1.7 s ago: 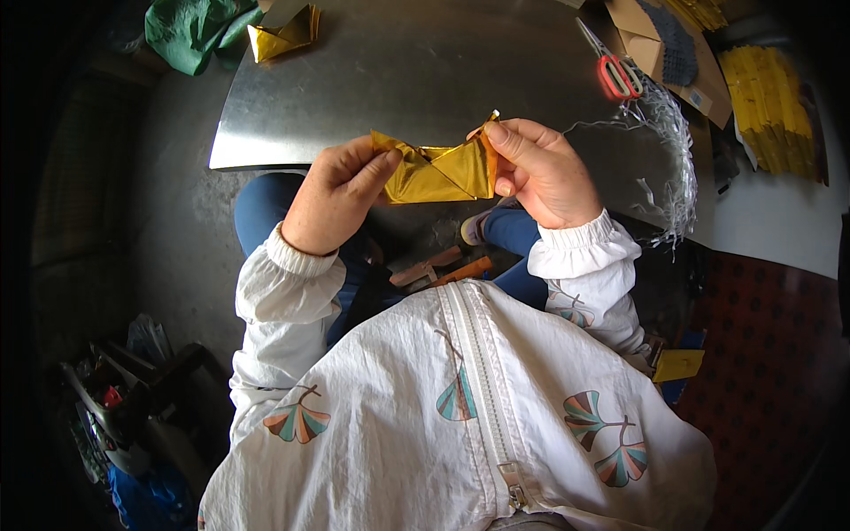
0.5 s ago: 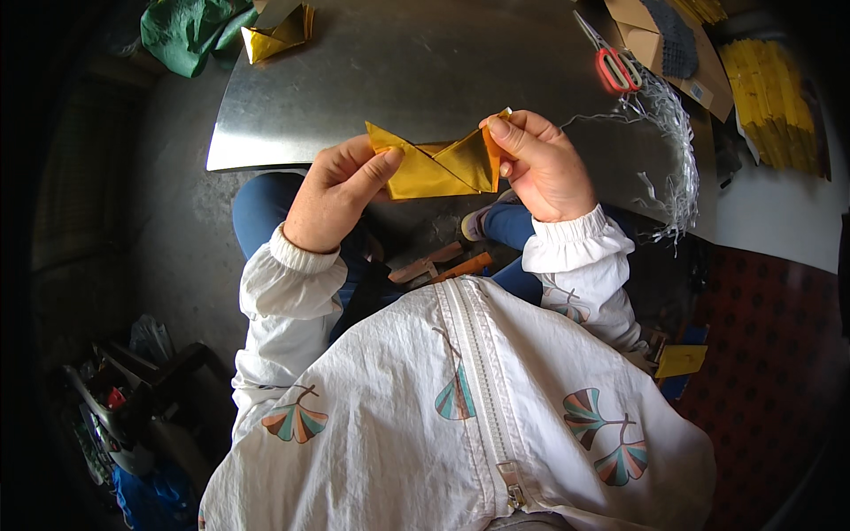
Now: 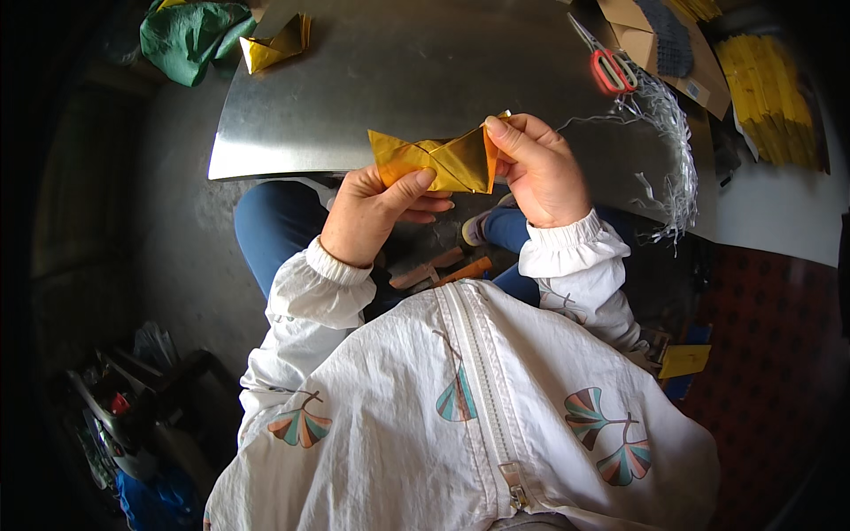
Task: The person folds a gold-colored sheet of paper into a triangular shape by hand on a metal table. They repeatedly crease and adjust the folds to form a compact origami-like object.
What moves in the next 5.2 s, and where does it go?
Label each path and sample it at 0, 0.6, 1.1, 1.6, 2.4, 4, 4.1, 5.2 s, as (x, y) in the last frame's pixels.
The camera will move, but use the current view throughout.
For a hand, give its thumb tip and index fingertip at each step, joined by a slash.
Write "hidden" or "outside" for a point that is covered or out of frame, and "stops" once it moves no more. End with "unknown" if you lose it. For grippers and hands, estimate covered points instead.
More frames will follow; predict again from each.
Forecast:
folded gold foil paper: (438, 163) (441, 158) (450, 154) (469, 152) (460, 154) stops
left hand: (425, 171)/(438, 172) (445, 167)/(453, 157) (463, 164)/(464, 157) (445, 150)/(471, 158) (428, 132)/(455, 139) (451, 151)/(459, 152) (451, 151)/(460, 152) (452, 152)/(453, 150)
right hand: (499, 117)/(491, 126) (502, 105)/(493, 112) (511, 96)/(495, 116) (518, 90)/(509, 110) (511, 87)/(501, 112) (510, 100)/(506, 106) (511, 100)/(507, 106) (522, 99)/(491, 103)

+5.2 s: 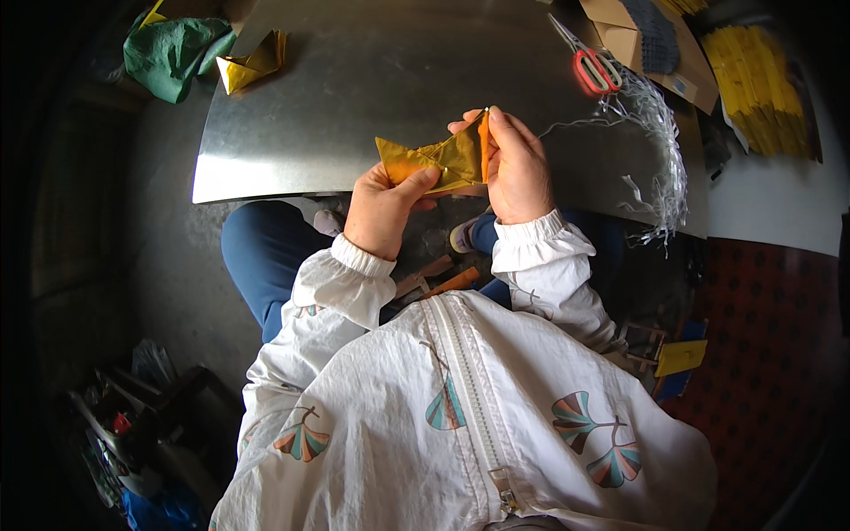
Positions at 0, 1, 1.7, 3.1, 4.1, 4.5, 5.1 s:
left hand: (431, 167)/(433, 164) (438, 173)/(440, 168) (414, 152)/(431, 157) (483, 223)/(456, 157) (469, 225)/(457, 157) (472, 223)/(452, 158) (463, 230)/(418, 154)
right hand: (500, 108)/(469, 115) (478, 116)/(460, 133) (489, 113)/(477, 135) (466, 116)/(477, 126) (483, 114)/(487, 95) (460, 161)/(461, 129) (460, 158)/(457, 127)

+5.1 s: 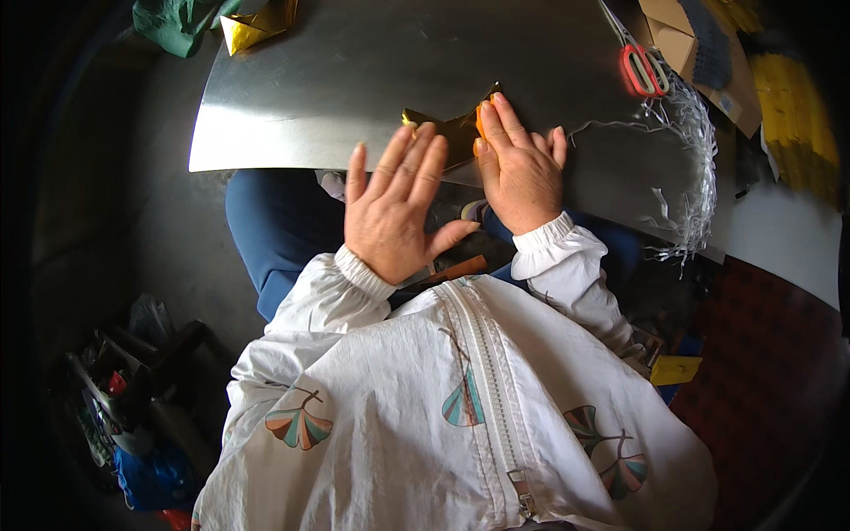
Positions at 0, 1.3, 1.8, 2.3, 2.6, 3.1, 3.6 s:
folded gold foil paper: (452, 139) (495, 143) (439, 147) (452, 166) (453, 169) (453, 174) (458, 168)
left hand: (476, 225)/(435, 136) (480, 216)/(470, 137) (400, 156)/(421, 157) (413, 172)/(431, 173) (425, 176)/(439, 169) (444, 180)/(454, 170) (464, 178)/(467, 171)
right hand: (482, 143)/(483, 108) (470, 152)/(476, 101) (507, 151)/(457, 116) (538, 128)/(482, 122) (537, 128)/(492, 125) (528, 131)/(503, 130) (525, 122)/(504, 131)

